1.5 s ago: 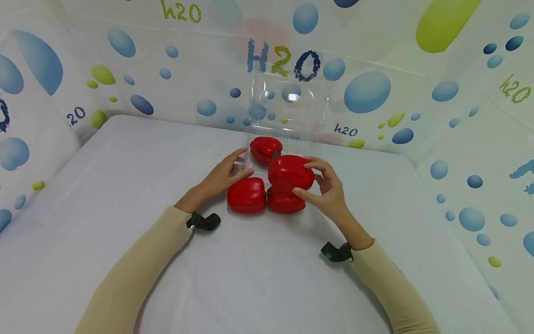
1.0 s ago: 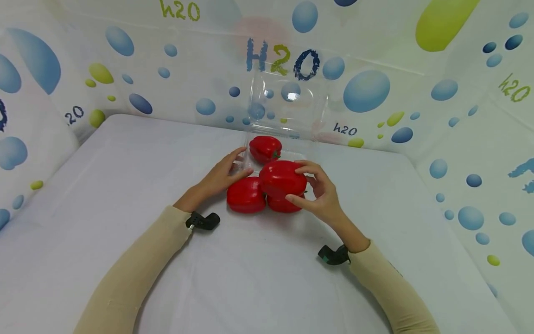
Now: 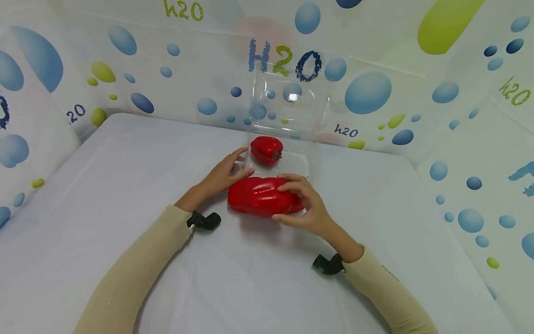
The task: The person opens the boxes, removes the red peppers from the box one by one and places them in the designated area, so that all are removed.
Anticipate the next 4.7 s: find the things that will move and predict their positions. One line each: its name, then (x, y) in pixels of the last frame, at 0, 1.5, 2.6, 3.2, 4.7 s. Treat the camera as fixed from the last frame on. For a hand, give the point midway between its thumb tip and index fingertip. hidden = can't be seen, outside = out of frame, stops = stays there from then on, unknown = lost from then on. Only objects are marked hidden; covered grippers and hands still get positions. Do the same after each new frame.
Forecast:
red bell pepper: (268, 198) (253, 223) (249, 228) stops
right hand: (270, 202) (255, 226) (250, 231) (251, 229) (262, 212)

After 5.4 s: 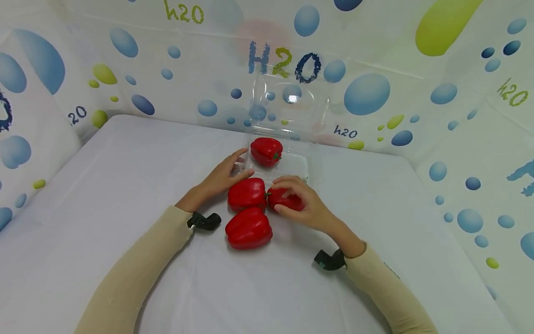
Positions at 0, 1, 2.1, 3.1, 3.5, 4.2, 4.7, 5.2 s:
right hand: (269, 199) (276, 174) (272, 159) (273, 155) stops

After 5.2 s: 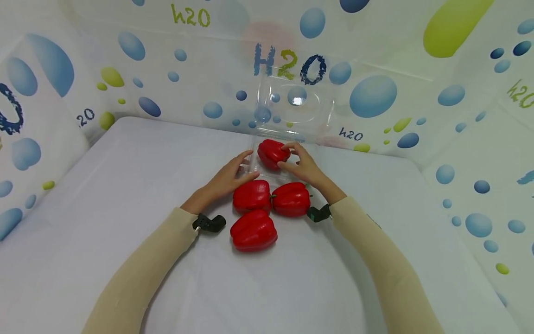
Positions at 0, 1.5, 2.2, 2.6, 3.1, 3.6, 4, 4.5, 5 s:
red bell pepper: (274, 154) (275, 153) (276, 157) (279, 156) (279, 157) (281, 154) stops

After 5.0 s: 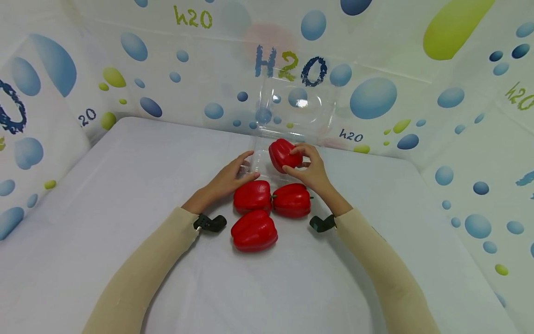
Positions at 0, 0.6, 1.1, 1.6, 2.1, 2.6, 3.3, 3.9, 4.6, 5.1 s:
red bell pepper: (285, 156) (289, 157) (291, 157) (292, 158) (293, 159) (294, 161) (297, 165) (298, 168) (301, 174) (303, 177)
right hand: (282, 160) (287, 160) (290, 159) (293, 160) (296, 161) (300, 164) (305, 169) (307, 173) (309, 178) (311, 180)

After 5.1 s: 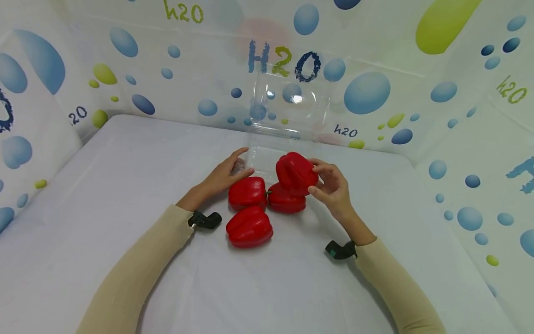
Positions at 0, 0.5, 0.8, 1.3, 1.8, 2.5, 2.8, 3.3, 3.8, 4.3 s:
red bell pepper: (297, 173) (299, 179) (299, 185) (300, 193) (300, 202) (298, 214) (299, 217) (296, 222) (293, 226) (292, 225)
right hand: (305, 176) (309, 183) (308, 188) (308, 197) (309, 206) (308, 216) (307, 218) (303, 223) (299, 227) (298, 228)

